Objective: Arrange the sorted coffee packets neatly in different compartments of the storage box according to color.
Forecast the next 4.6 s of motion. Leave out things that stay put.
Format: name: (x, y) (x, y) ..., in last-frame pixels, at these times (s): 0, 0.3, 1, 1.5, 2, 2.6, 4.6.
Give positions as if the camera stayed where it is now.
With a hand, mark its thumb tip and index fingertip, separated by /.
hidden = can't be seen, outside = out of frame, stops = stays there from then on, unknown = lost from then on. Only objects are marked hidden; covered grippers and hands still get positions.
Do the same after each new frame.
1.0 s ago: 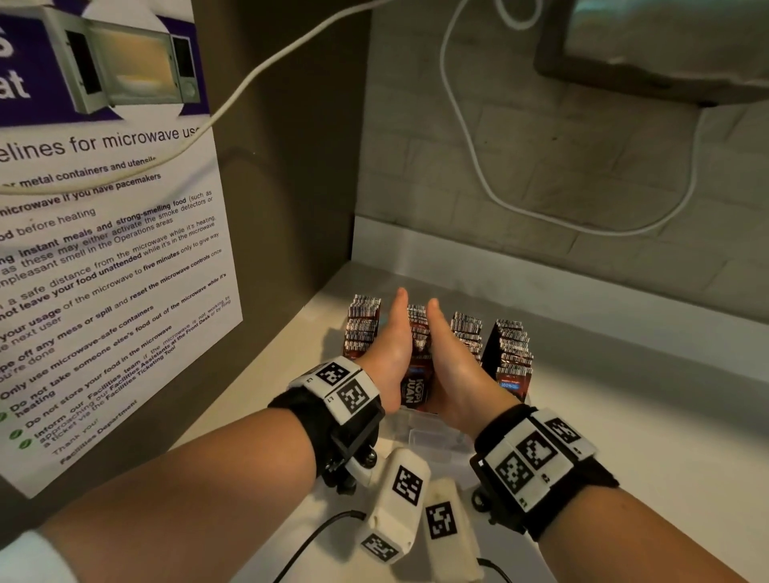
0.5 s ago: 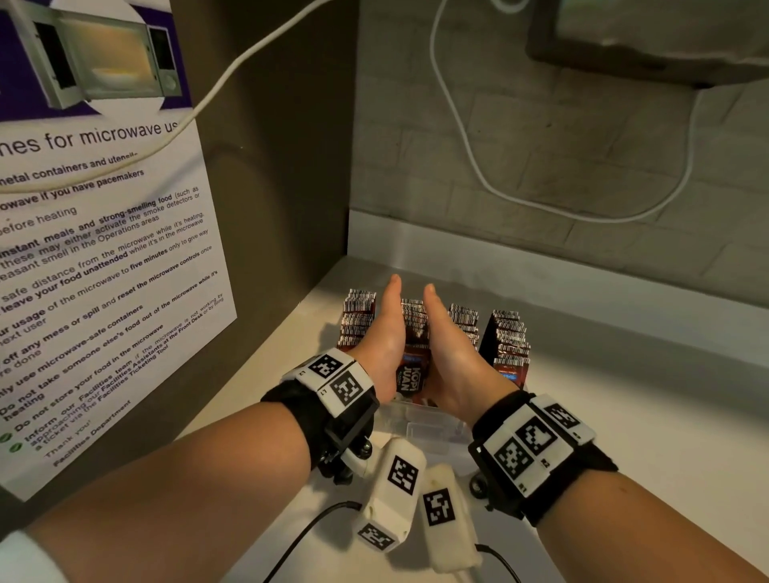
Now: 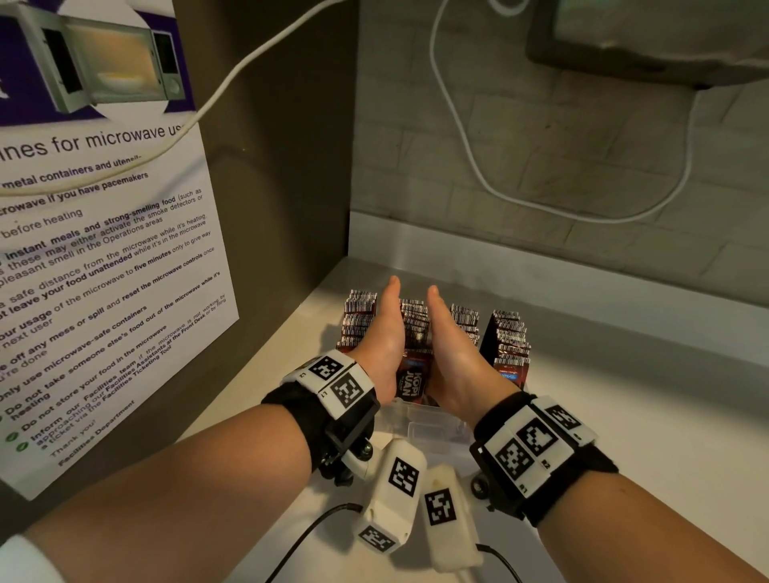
stack of red and black coffee packets: (467, 327) (467, 327) (468, 360) (468, 359) (470, 357) (470, 357) hidden
left hand: (412, 273)/(420, 310) (398, 240)/(403, 257) (470, 273)/(482, 306) (476, 276)/(491, 323) (474, 289)/(487, 326) (477, 289)/(486, 321) (419, 245)/(426, 285)
right hand: (417, 286)/(397, 315) (480, 260)/(457, 284) (481, 283)/(470, 302) (470, 302)/(442, 326) (475, 295)/(436, 327) (474, 297)/(440, 323) (429, 270)/(407, 299)

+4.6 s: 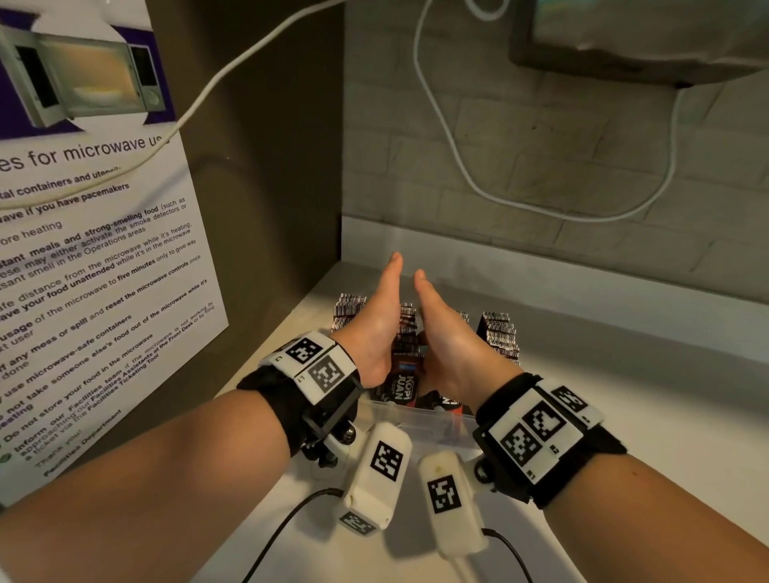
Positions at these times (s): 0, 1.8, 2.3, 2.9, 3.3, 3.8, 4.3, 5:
left hand: (404, 248)/(415, 288) (404, 214)/(409, 235) (507, 278)/(519, 326) (539, 294)/(547, 338) (382, 307)/(338, 269) (368, 372)/(347, 343) (358, 368)/(346, 322) (367, 377)/(374, 381)
right hand: (414, 273)/(396, 302) (470, 223)/(444, 258) (539, 299)/(533, 333) (530, 304)/(506, 333) (528, 263)/(497, 285) (502, 334)/(520, 327) (465, 391)/(459, 376) (475, 405)/(461, 406)

